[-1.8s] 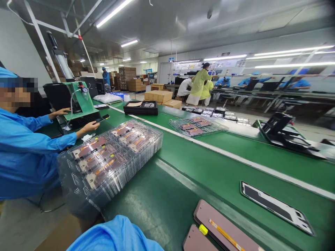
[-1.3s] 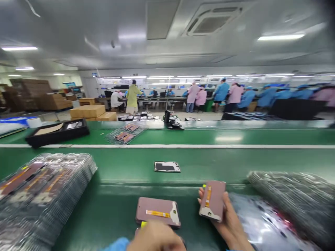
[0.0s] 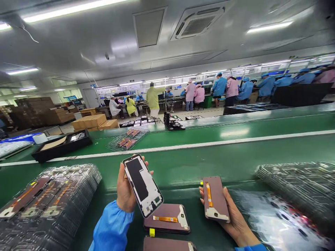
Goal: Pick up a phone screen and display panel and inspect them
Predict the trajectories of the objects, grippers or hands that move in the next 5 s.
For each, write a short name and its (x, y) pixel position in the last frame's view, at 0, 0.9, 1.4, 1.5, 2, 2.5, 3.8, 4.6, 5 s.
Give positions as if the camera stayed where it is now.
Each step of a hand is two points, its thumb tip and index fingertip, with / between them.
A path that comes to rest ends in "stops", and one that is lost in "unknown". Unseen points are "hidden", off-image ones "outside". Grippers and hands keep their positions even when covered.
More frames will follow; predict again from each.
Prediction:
black and silver phone frame: (142, 185) (154, 213) (154, 214) (155, 214) (156, 213) stops
left hand: (125, 163)/(141, 158) (141, 174)/(162, 176) (143, 176)/(166, 178) (143, 176)/(166, 179) (143, 175)/(167, 178) stops
right hand: (218, 190)/(207, 185) (223, 192)/(209, 186) (223, 192)/(209, 186) (223, 192)/(210, 185) (223, 192)/(209, 186) stops

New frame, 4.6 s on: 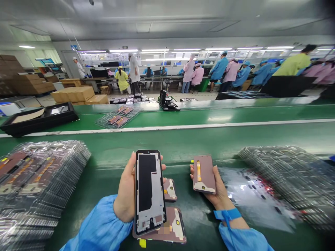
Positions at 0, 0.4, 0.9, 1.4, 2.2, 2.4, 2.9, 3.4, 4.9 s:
black and silver phone frame: (150, 190) (149, 191) (151, 193) (152, 196) (152, 196) (152, 196) (152, 196) (152, 196) (148, 182)
left hand: (139, 154)/(162, 157) (139, 154)/(162, 157) (140, 155)/(165, 159) (140, 156)/(168, 160) (140, 156)/(168, 161) (141, 156)/(169, 161) (141, 156)/(169, 161) (141, 157)/(169, 163) (135, 151)/(160, 153)

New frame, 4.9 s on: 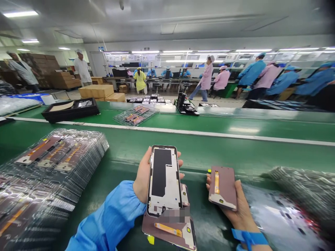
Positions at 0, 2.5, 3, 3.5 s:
black and silver phone frame: (164, 179) hidden (189, 227) (190, 231)
copper-backed display panel with orange cable: (223, 187) (213, 202) stops
right hand: (235, 181)/(216, 173) (236, 178)/(236, 175) (256, 209)/(242, 200) outside/(173, 234)

